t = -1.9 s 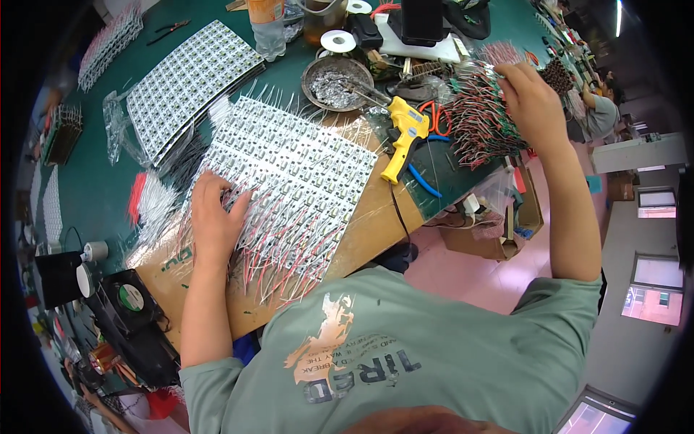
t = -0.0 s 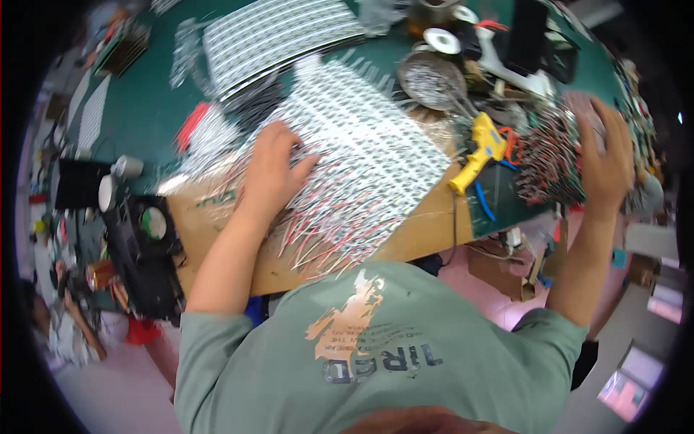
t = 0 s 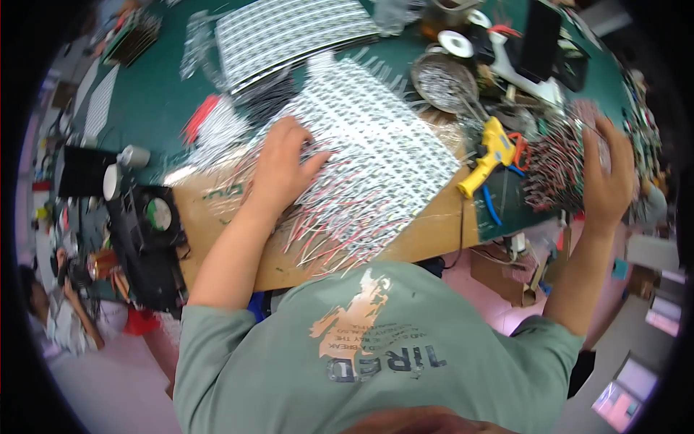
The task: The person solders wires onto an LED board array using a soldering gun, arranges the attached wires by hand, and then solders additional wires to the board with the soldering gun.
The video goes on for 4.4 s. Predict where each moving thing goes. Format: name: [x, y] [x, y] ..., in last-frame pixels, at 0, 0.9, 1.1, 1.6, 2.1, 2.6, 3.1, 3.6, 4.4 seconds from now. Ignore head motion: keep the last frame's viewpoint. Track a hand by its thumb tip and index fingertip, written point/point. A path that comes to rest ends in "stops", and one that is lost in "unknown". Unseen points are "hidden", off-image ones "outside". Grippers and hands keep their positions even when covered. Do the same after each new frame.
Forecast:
yellow soldering gun: [494, 144] [510, 138] [528, 131] [492, 135] [487, 151] [445, 186] [442, 169] [447, 165] [453, 161]
white LED board array with attached wires: [358, 161] [358, 161] [358, 161] [353, 160] [351, 166] [325, 189] [323, 179] [328, 179] [330, 176]
left hand: [321, 156]/[306, 139] [240, 114]/[235, 112] [257, 125]/[248, 117] [372, 228]/[375, 185] [365, 231]/[373, 190] [320, 263]/[332, 227] [321, 254]/[330, 215] [329, 252]/[336, 212] [333, 251]/[337, 210]
right hand: [579, 132]/[589, 117] [500, 162]/[498, 168] [505, 163]/[505, 153] [470, 162]/[471, 157] [459, 183]/[469, 159] [420, 224]/[424, 203] [419, 211]/[423, 189] [426, 208]/[430, 185] [431, 201]/[437, 179]

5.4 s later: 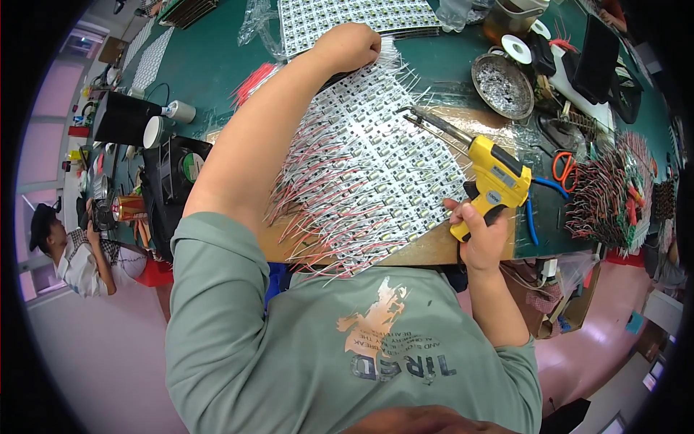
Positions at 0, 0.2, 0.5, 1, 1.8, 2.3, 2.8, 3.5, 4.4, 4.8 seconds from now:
yellow soldering gun: [493, 170] [494, 170] [491, 168] [491, 167] [495, 167] [507, 172] [506, 167] [502, 165] stops
left hand: [372, 57]/[371, 52] [373, 58]/[372, 52] [375, 60]/[373, 55] [368, 63]/[360, 57] [366, 58]/[356, 54] [313, 76]/[310, 70] [322, 74]/[319, 68] [313, 66]/[315, 63] [306, 70]/[303, 68] [318, 73]/[309, 70]
right hand: [464, 207]/[472, 190] [463, 207]/[472, 190] [462, 205]/[470, 188] [462, 204]/[470, 189] [463, 204]/[471, 188] [486, 209]/[487, 189] [484, 205]/[486, 188] [481, 204]/[483, 186] stops

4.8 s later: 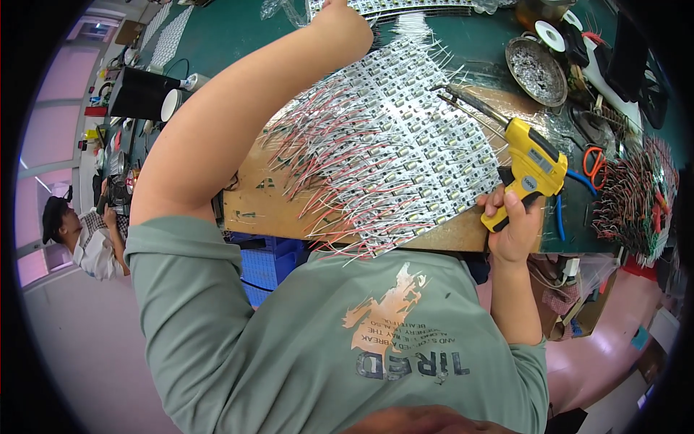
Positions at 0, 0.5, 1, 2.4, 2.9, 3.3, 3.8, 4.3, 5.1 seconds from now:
yellow soldering gun: [530, 154] [541, 144] [472, 91] [464, 98] [457, 94] stops
small bunch of black wires: [364, 36] [358, 50] [363, 65] [379, 56] [378, 58] [377, 57] [378, 57] stops
left hand: [346, 47]/[337, 44] [346, 54]/[346, 50] [353, 69]/[354, 64] [364, 66]/[369, 61] stops
right hand: [509, 193]/[510, 177] [525, 186]/[516, 161] [451, 134]/[449, 125] [443, 136]/[449, 111] [438, 132]/[443, 114] [439, 128]/[443, 115] stops

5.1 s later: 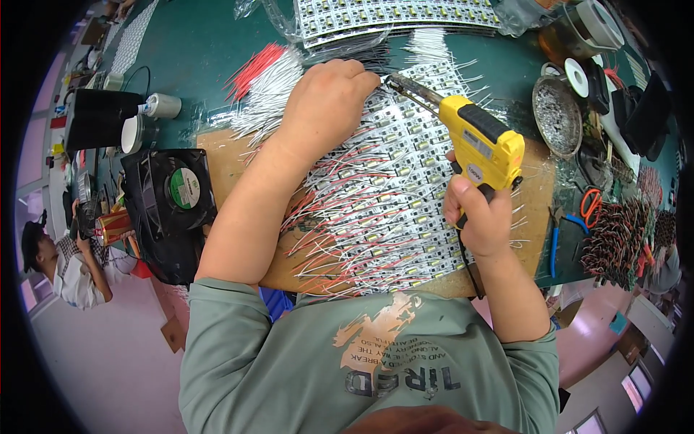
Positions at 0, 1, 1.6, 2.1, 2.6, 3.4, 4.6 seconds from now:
yellow soldering gun: [474, 137] [473, 137] [473, 138] [474, 138] [469, 136] [611, 206] [490, 156]
right hand: [456, 179]/[453, 155] [456, 183]/[457, 147] [455, 185]/[457, 149] [455, 184]/[454, 153] [450, 179]/[448, 158] [579, 223]/[587, 197] [463, 209]/[463, 161]

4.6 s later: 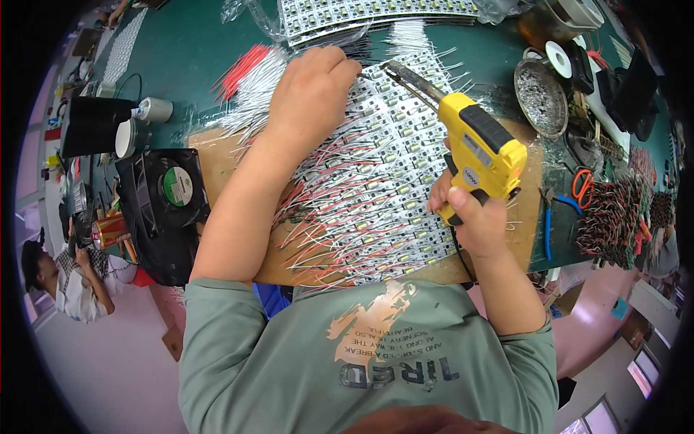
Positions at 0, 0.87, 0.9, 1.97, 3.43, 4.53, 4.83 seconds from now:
yellow soldering gun: [474, 137] [465, 141] [465, 141] [477, 153] [482, 167] [524, 217] [533, 262]
small bunch of black wires: [363, 74] [374, 89] [373, 89] [371, 92] [381, 107] [387, 113] [384, 113]
left hand: [344, 78]/[355, 69] [354, 93]/[364, 87] [354, 93]/[364, 87] [354, 92]/[362, 86] [363, 107]/[369, 102] [373, 115]/[382, 108] [368, 110]/[374, 105]
right hand: [449, 190]/[448, 145] [446, 184]/[445, 159] [446, 184]/[445, 159] [455, 194]/[453, 160] [458, 208]/[454, 173] [496, 244]/[531, 207] [507, 284]/[547, 256]

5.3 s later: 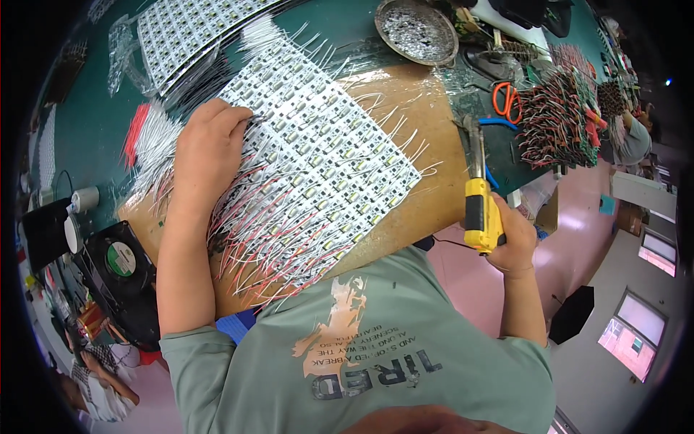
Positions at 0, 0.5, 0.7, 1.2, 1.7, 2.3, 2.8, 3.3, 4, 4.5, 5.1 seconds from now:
yellow soldering gun: [479, 204] [573, 153] [513, 89] [381, 136] [381, 143] [378, 137] [378, 138] [375, 141] [406, 146] [405, 167] [393, 161]
small bunch of black wires: [257, 117] [259, 114] [257, 116] [263, 122] [264, 121] [265, 119] [265, 119] [264, 119] [265, 122] [276, 132] [274, 135]
left hand: [240, 122]/[243, 114] [246, 119]/[249, 111] [242, 122]/[246, 114] [246, 129]/[251, 124] [248, 129]/[251, 123] [248, 129]/[252, 122] [248, 129]/[253, 121] [248, 128]/[253, 121] [247, 128]/[250, 122] [261, 145]/[266, 135] [259, 141]/[264, 133]
right hand: [472, 230]/[493, 195] [511, 158]/[521, 129] [479, 123]/[478, 92] [372, 204]/[365, 185] [371, 193]/[368, 152] [367, 187]/[363, 160] [365, 187]/[362, 158] [365, 190]/[362, 162] [393, 210]/[375, 154] [388, 224]/[378, 175] [380, 211]/[374, 180]

